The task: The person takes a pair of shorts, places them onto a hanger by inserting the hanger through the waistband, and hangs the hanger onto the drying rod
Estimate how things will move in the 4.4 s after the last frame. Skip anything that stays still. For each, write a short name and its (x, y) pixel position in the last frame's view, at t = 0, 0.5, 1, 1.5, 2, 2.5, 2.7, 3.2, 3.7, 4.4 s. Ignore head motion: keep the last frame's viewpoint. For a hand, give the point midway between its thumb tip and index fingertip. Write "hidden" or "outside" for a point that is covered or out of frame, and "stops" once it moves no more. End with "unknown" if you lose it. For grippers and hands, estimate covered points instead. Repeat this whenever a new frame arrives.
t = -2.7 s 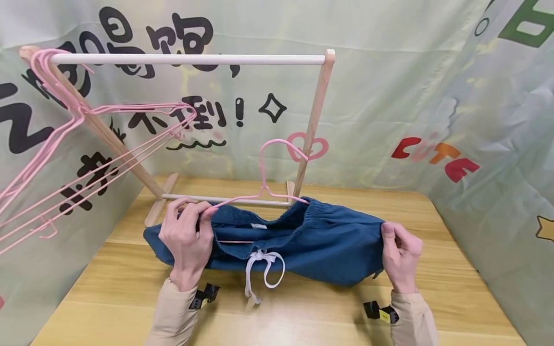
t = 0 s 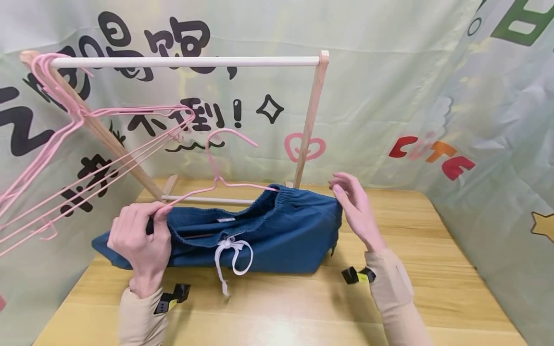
blue shorts with white drawstring: (235, 238) (216, 235) (196, 225) (177, 216) (164, 197) (156, 185) (155, 183) (156, 186) (157, 188) (156, 192)
pink hanger: (217, 180) (196, 176) (176, 157) (160, 134) (141, 108) (132, 94) (132, 93) (138, 99) (140, 106) (139, 111)
left hand: (166, 205) (143, 202) (122, 191) (98, 169) (85, 147) (82, 135) (82, 133) (90, 136) (93, 142) (92, 148)
right hand: (340, 180) (314, 137) (305, 139) stops

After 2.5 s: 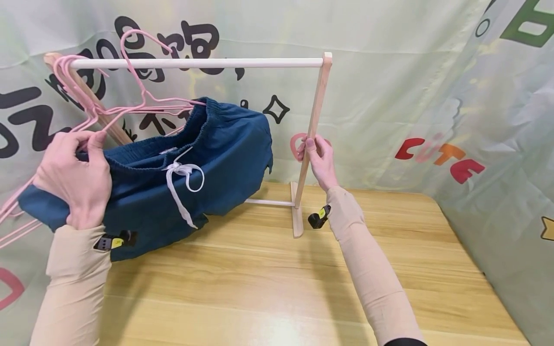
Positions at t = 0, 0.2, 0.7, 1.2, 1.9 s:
pink hanger: (145, 94) (144, 94) (149, 99) (152, 106) (150, 110)
left hand: (97, 132) (98, 130) (104, 133) (107, 139) (106, 144)

